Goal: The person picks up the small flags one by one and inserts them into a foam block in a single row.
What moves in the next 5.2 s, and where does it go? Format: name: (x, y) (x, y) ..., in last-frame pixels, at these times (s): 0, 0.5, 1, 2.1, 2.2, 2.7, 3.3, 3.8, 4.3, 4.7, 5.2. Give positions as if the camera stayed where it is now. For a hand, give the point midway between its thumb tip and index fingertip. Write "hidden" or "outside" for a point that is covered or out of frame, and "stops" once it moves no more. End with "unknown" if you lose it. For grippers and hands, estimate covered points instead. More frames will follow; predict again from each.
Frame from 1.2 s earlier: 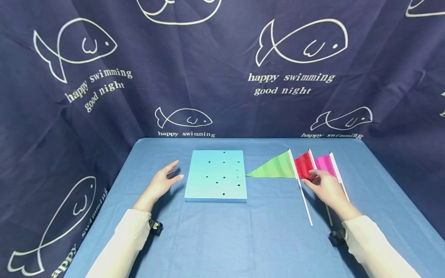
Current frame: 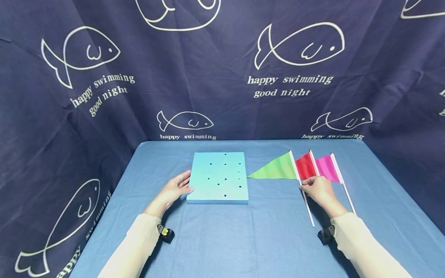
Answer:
green flag: (281, 168) (281, 168) (282, 167) (275, 143) (273, 141) (268, 136) (261, 128) (253, 123) (244, 119) (237, 118) (228, 117)
right hand: (308, 187) (310, 191) (309, 189) (293, 168) (290, 166) (284, 160) (276, 155) (267, 149) (258, 144) (251, 142) (241, 140)

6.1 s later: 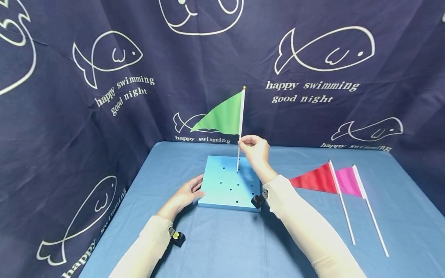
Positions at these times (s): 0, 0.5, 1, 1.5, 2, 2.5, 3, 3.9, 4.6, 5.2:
green flag: (228, 118) (221, 115) (218, 114) (216, 116) (215, 116) (213, 119) (213, 121) (212, 119) (216, 117) (215, 117)
right hand: (244, 141) (237, 138) (233, 136) (229, 138) (228, 138) (228, 140) (228, 142) (227, 142) (229, 142) (251, 141)

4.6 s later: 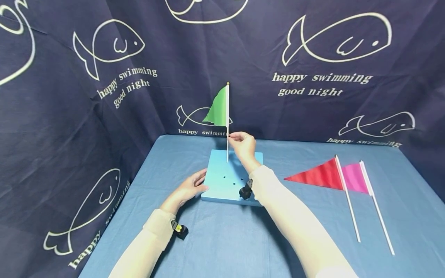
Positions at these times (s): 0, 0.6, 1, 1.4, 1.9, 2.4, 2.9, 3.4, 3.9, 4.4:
red flag: (327, 176) (327, 176) (327, 176) (327, 176) (327, 176) (327, 176) (327, 176) (327, 176) (336, 178) (331, 179)
right hand: (233, 137) (256, 136) (270, 139) (288, 144) (313, 153) (336, 163) (351, 175) (357, 193) (357, 203) (357, 205)

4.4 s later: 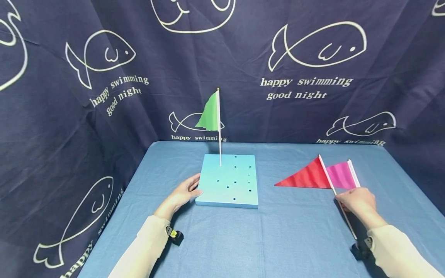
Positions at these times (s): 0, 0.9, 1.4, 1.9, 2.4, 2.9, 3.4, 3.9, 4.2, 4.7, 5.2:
red flag: (314, 176) (312, 159) (299, 144) (280, 129) (259, 117) (246, 110) (232, 108) (229, 109) (227, 110) (226, 116) (226, 116)
right hand: (346, 202) (336, 185) (320, 169) (303, 155) (282, 144) (266, 139) (248, 137) (241, 138) (239, 139) (238, 144) (238, 144)

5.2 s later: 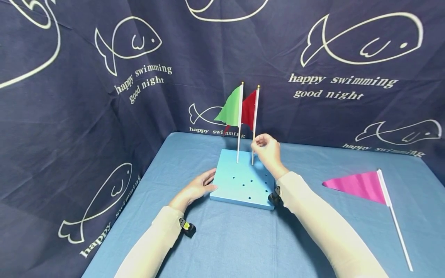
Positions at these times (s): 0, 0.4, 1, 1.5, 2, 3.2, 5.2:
right hand: (259, 142) (258, 141) (259, 141) (276, 144) (310, 153) (382, 186) (402, 219)

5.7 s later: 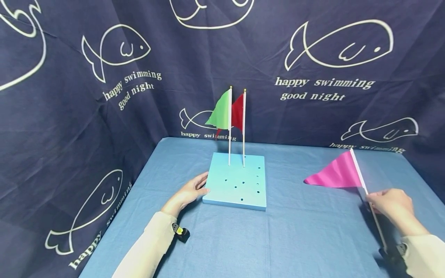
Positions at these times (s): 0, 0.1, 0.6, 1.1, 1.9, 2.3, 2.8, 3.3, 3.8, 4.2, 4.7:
pink flag: (343, 172) (342, 172) (341, 168) (341, 160) (329, 145) (324, 137) (313, 129) (298, 118) (289, 115) (284, 112) (273, 108)

